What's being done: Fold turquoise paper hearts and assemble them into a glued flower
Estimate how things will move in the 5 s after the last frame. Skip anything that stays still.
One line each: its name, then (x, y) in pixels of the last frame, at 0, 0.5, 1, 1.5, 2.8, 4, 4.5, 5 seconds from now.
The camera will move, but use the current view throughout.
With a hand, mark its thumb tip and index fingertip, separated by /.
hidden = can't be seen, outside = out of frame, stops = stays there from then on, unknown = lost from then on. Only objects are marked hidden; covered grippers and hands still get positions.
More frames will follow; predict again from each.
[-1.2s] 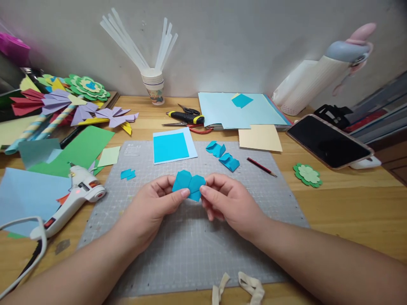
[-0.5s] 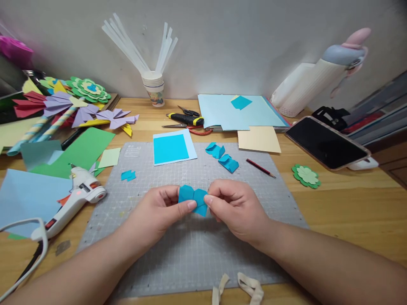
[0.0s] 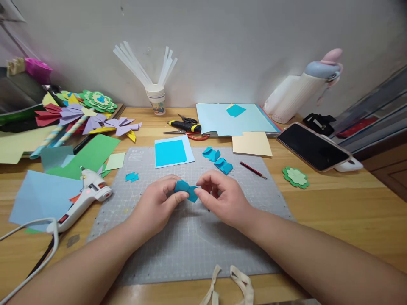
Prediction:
folded turquoise paper heart: (187, 191) (227, 142) (208, 173) hidden (207, 167) stops
turquoise square paper sheet: (170, 152) (170, 152) (170, 153) (189, 165) (187, 181) stops
left hand: (189, 191)/(187, 199) (180, 167)/(175, 157) (176, 152)/(169, 141) (187, 153)/(180, 155) (184, 179)/(177, 178) (184, 175)/(178, 187) (178, 170)/(177, 186) (179, 171)/(176, 187)
right hand: (196, 192)/(200, 195) (240, 142)/(237, 149) (218, 165)/(217, 167) (211, 166)/(213, 154) (194, 182)/(192, 182) (197, 177)/(191, 179) stops

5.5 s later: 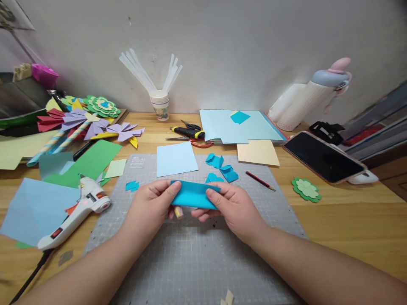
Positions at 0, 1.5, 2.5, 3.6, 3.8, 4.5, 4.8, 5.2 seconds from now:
turquoise square paper sheet: (195, 195) (196, 192) (196, 193) (195, 206) (197, 206) (196, 209) (195, 203) (193, 203)
left hand: (184, 182)/(182, 200) (182, 181)/(178, 189) (187, 185)/(182, 189) (204, 212)/(204, 204) (197, 203)/(188, 203) (176, 182)/(180, 200) (189, 190)/(179, 204) (188, 189)/(176, 206)
right hand: (204, 189)/(194, 190) (207, 185)/(201, 191) (205, 187)/(198, 195) (201, 204)/(213, 216) (202, 204)/(215, 215) (201, 205)/(215, 216) (200, 201)/(211, 213) (199, 200)/(209, 212)

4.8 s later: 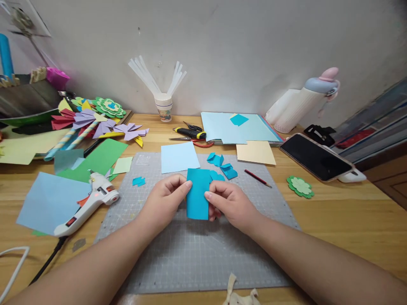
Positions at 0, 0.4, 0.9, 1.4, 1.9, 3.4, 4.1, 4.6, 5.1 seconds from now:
turquoise square paper sheet: (198, 194) (197, 194) (197, 190) (197, 184) (200, 184) (202, 192) (200, 200) (208, 190) (203, 191)
left hand: (193, 182)/(184, 195) (192, 181)/(181, 197) (192, 181)/(180, 199) (191, 183)/(177, 199) (193, 185)/(180, 203) (194, 187)/(193, 181) (199, 194)/(199, 178) (186, 190)/(204, 189) (195, 203)/(207, 199)
right hand: (203, 192)/(213, 203) (202, 191)/(211, 203) (202, 188)/(210, 200) (202, 182)/(210, 196) (205, 183)/(211, 198) (201, 191)/(209, 200) (198, 207)/(210, 213) (213, 176)/(207, 177) (211, 178)/(207, 184)

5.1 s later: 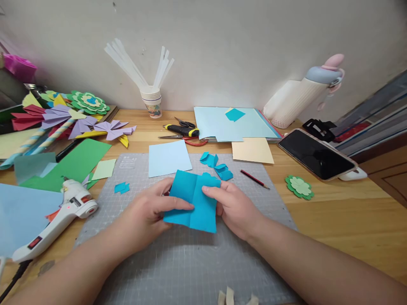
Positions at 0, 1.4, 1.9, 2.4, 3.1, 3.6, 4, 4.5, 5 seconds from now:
turquoise square paper sheet: (193, 202) (192, 210) (189, 201) (188, 199) (189, 198) (189, 195) stops
left hand: (184, 216)/(197, 211) (187, 224)/(201, 215) (190, 207)/(184, 215) (189, 203)/(179, 210) (184, 191)/(181, 208) (179, 187)/(176, 203) (178, 185)/(178, 201) stops
right hand: (201, 186)/(197, 193) (200, 190)/(189, 193) (191, 199)/(180, 197) (191, 203)/(180, 204) (194, 194)/(188, 195) (197, 189)/(192, 192) stops

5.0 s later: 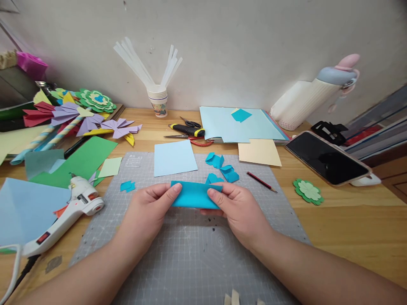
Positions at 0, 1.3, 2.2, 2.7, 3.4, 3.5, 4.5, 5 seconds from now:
turquoise square paper sheet: (196, 195) (198, 214) (196, 232) (200, 210) (204, 200) (206, 196) (200, 203) (197, 214)
left hand: (184, 186)/(185, 201) (201, 211)/(203, 198) (178, 195)/(162, 215) (193, 201)/(190, 211) (197, 201)/(184, 222) (198, 205)/(184, 226) (185, 194)/(181, 182) (169, 200)/(179, 207)
right hand: (207, 188)/(200, 191) (204, 208)/(217, 220) (203, 224)/(218, 230) (207, 206)/(221, 218) (212, 195)/(223, 212) (214, 192)/(224, 210) (200, 203)/(202, 209) (204, 197)/(215, 207)

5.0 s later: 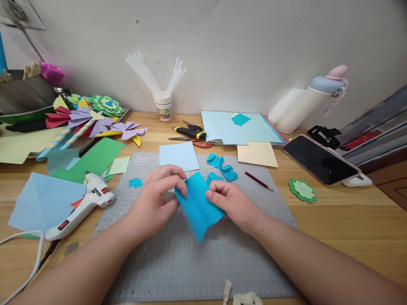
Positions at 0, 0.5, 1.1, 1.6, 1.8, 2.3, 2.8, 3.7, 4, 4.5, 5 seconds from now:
turquoise square paper sheet: (199, 205) (201, 202) (199, 221) (188, 206) stops
left hand: (174, 193)/(183, 199) (186, 216)/(191, 222) (189, 241)/(187, 247) (175, 222)/(177, 232) (182, 221)/(184, 229) (179, 210)/(171, 220) (179, 210)/(171, 220) (179, 210)/(185, 211) (180, 212)/(194, 214) (181, 211)/(194, 214) (170, 227)/(184, 228)
right hand: (205, 190)/(215, 200) (206, 188)/(218, 196) (200, 209)/(193, 202) (205, 218)/(210, 224) (200, 218)/(204, 221) (202, 205)/(211, 209) (203, 205)/(210, 209) (203, 206)/(210, 209) (205, 206)/(205, 208) (205, 227)/(202, 221) (218, 228)/(210, 224)

